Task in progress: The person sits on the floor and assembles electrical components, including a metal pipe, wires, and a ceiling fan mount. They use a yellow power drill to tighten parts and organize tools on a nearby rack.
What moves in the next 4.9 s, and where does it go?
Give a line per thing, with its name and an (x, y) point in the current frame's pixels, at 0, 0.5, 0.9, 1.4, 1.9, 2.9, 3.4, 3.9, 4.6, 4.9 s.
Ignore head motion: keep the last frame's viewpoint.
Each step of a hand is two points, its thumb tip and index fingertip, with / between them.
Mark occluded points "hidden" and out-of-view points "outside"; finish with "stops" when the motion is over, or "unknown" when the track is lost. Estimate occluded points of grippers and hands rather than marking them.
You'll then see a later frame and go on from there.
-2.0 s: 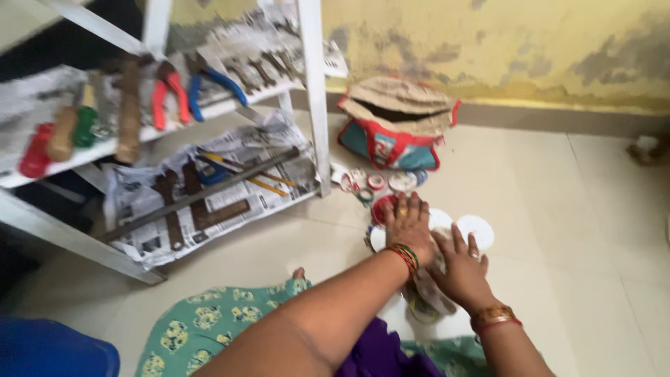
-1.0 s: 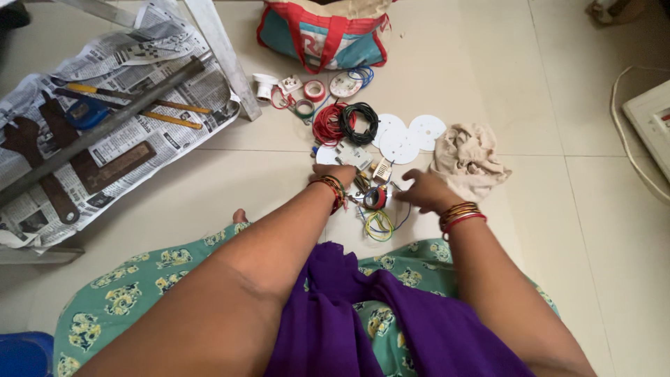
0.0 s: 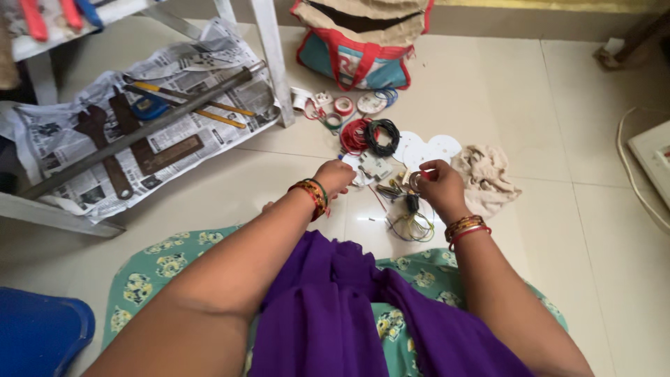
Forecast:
thin red tape roll: (429, 174) (304, 138) (294, 128) (314, 142) (311, 137) (306, 124) hidden hidden (278, 77) (234, 59)
red tape roll with white core: (342, 105) (342, 105) (342, 96) (357, 142) (346, 138) (349, 153) (334, 112) (343, 94) (336, 71) (298, 49)
green tape roll: (333, 121) (333, 121) (329, 110) (326, 135) hidden hidden (317, 123) (317, 99) (301, 76) hidden
black wire coil: (382, 137) (382, 137) (382, 137) (394, 144) (376, 144) stops
left hand: (355, 175)/(354, 175) (302, 135)/(304, 128) (293, 117)/(290, 110) (315, 132)/(314, 124) (319, 128)/(318, 117) (309, 122)/(305, 110) (313, 106)/(313, 102) (319, 99)/(322, 88) (305, 74)/(306, 58) (261, 58)/(268, 41)
right hand: (417, 177)/(420, 169) (329, 127)/(330, 124) (330, 115)/(327, 98) (349, 151)/(347, 139) (333, 162)/(333, 143) (331, 157)/(341, 150) (314, 114)/(317, 109) (319, 109)/(321, 97) (298, 88)/(298, 76) (261, 75)/(258, 38)

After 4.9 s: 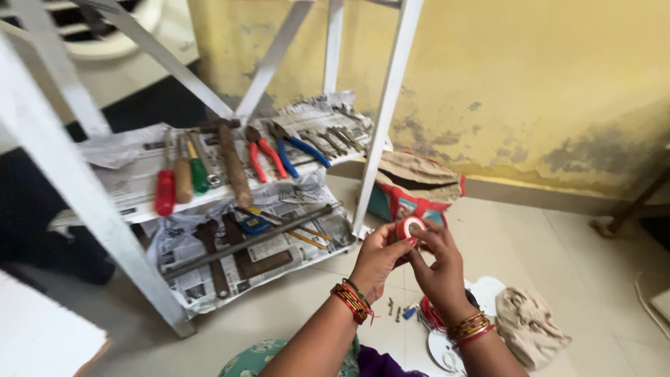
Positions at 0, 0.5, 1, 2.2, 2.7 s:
thin red tape roll: (392, 238) hidden hidden outside outside
red tape roll with white core: (409, 228) (371, 223) (362, 211) outside outside
left hand: (411, 239)/(408, 227) (372, 231)/(369, 210) (346, 213)/(353, 193) outside outside
right hand: (407, 249)/(413, 228) (365, 250)/(371, 224) (355, 234)/(364, 210) (357, 5)/outside outside

